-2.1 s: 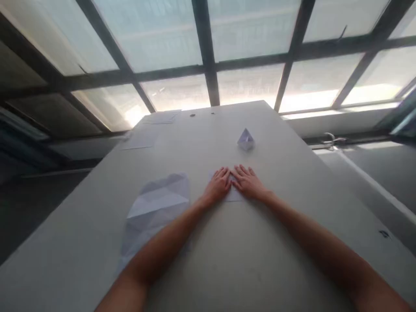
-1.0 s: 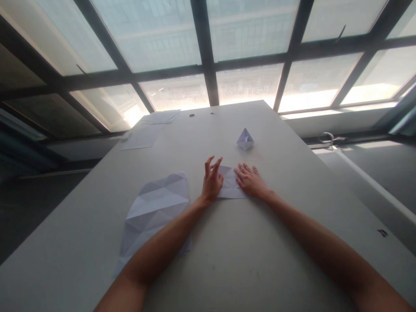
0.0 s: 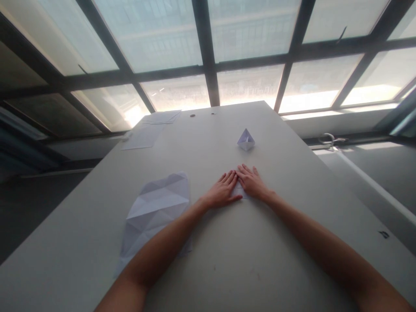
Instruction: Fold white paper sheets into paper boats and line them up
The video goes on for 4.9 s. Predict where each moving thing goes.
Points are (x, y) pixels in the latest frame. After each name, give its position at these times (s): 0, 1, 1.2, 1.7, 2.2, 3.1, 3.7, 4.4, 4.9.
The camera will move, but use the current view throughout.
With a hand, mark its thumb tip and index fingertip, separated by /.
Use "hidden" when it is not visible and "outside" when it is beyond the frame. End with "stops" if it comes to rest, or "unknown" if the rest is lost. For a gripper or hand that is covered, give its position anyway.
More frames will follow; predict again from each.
white paper being folded into a boat: (238, 187) (238, 188) (239, 188) (244, 193) (243, 193) (242, 192) (242, 190) (238, 186) (238, 185)
left hand: (242, 197)/(239, 175) (229, 182)/(239, 174) (229, 184)/(237, 172) (238, 189)/(243, 177) (239, 188)/(240, 174) (239, 193)/(240, 174) (244, 204)/(245, 178) (242, 197)/(241, 175) (242, 198)/(245, 180)
right hand: (240, 179)/(234, 171) (239, 178)/(235, 175) (239, 178)/(235, 171) (242, 176)/(236, 171) (240, 178)/(234, 169) (239, 180)/(235, 169) (243, 175)/(239, 173) (240, 178)/(235, 176) (241, 177)/(238, 179)

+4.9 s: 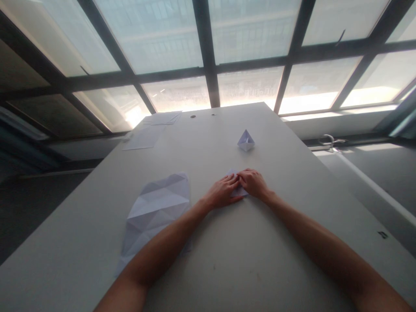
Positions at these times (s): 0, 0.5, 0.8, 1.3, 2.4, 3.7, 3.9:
white paper being folded into a boat: (238, 185) (236, 182) (235, 180) (237, 182) (231, 179) stops
left hand: (242, 198)/(245, 181) (242, 192)/(246, 184) (241, 190)/(241, 186) (235, 182)/(238, 178) (238, 187)/(243, 178) (236, 193)/(242, 176) (236, 192)/(241, 179)
right hand: (241, 178)/(238, 180) (240, 178)/(239, 180) (238, 175)/(241, 181) (242, 176)/(243, 180) (237, 181)/(229, 174) (243, 180)/(234, 169) (242, 184)/(228, 174)

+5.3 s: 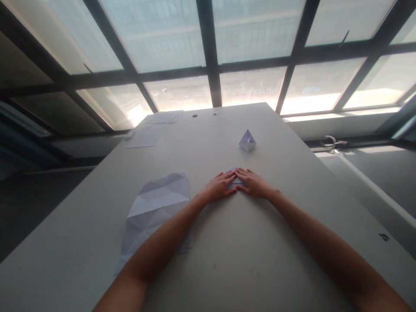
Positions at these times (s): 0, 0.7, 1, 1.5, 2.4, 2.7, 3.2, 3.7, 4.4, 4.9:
left hand: (237, 191)/(240, 174) (237, 188)/(239, 177) (230, 180)/(232, 178) (220, 175)/(230, 169) (224, 179)/(233, 172) (230, 182)/(237, 174) (236, 184)/(236, 171) (233, 180)/(223, 169) (219, 177)/(219, 166) (233, 181)/(230, 168)
right hand: (237, 187)/(233, 172) (238, 186)/(232, 176) (242, 180)/(236, 179) (248, 174)/(240, 171) (253, 169)/(249, 170) (245, 174)/(236, 166) (235, 181)/(233, 171) (238, 179)/(237, 169) (248, 179)/(242, 169) (246, 177)/(241, 169)

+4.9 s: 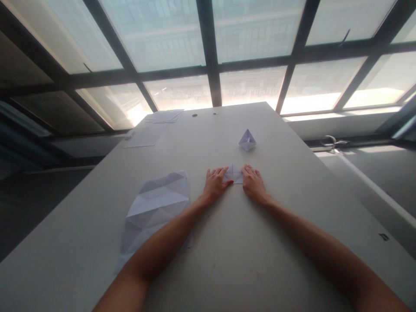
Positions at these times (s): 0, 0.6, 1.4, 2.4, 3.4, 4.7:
left hand: (233, 180)/(230, 167) (225, 173)/(227, 161) (221, 168)/(221, 164) (226, 171)/(228, 174) (221, 170)/(223, 169) (226, 173)/(228, 170)
right hand: (246, 177)/(241, 169) (242, 174)/(238, 168) (248, 168)/(246, 169) (250, 166)/(247, 165) (250, 167)/(247, 166) (245, 169)/(244, 170)

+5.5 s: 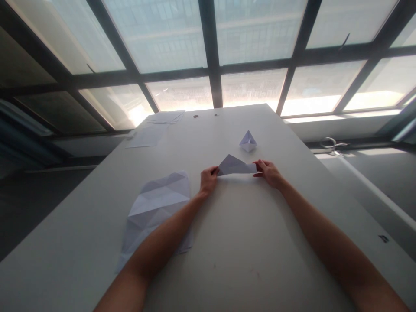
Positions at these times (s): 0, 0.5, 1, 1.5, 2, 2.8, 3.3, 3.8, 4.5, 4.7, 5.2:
white paper being folded into a boat: (233, 166) (233, 166) (233, 164) (235, 164) (235, 165) (238, 173) (239, 177) (237, 182) stops
left hand: (220, 169)/(222, 167) (220, 169)/(222, 168) (219, 169)/(221, 166) (222, 170)/(223, 166) (223, 169)/(223, 167) (228, 179)/(231, 167) (230, 185)/(238, 173) (235, 189)/(239, 175) stops
right hand: (256, 161)/(252, 165) (251, 171)/(254, 169) (249, 175)/(246, 170) (253, 163)/(258, 159) (251, 165)/(251, 165) (256, 167)/(254, 163) (246, 175)/(245, 173) (243, 174)/(242, 166) (230, 201)/(228, 172) (230, 201)/(228, 173) (242, 175)/(244, 165)

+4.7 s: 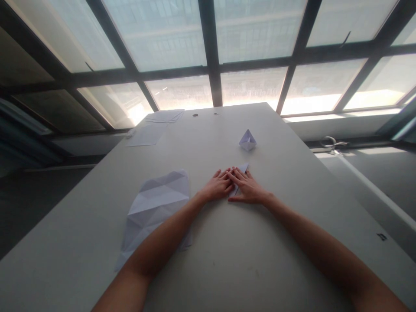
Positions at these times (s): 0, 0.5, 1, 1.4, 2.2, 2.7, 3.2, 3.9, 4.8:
left hand: (234, 186)/(239, 174) (235, 186)/(241, 175) (235, 186)/(242, 178) (228, 177)/(230, 169) (238, 187)/(235, 171) (233, 178)/(234, 173) (233, 182)/(237, 173) (226, 179)/(231, 167) (224, 174)/(231, 166)
right hand: (229, 200)/(228, 172) (242, 174)/(244, 164) (248, 170)/(243, 162) (243, 175)/(241, 168) (242, 175)/(242, 170) (238, 178)/(240, 168) (244, 174)/(241, 168) (243, 173)/(242, 162) (244, 173)/(235, 168)

